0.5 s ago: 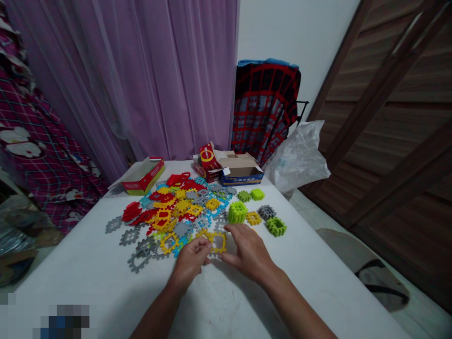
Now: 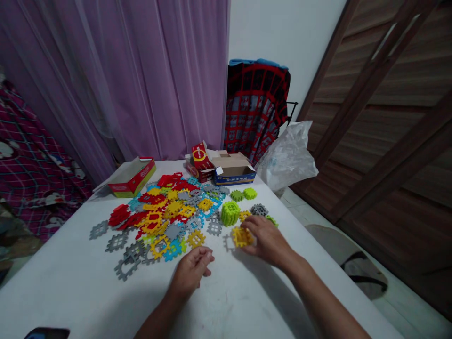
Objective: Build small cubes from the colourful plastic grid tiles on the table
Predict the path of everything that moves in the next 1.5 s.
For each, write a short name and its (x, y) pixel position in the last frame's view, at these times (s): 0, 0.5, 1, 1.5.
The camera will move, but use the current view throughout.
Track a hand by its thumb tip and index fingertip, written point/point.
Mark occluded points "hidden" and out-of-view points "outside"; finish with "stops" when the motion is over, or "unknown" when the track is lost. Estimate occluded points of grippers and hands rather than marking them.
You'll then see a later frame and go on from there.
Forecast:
left hand: (214, 253)/(211, 254) (205, 251)/(204, 249) (206, 250)/(203, 249) (169, 222)/(168, 223)
right hand: (244, 247)/(239, 228) (251, 225)/(245, 209) (251, 226)/(244, 208) (253, 204)/(250, 193)

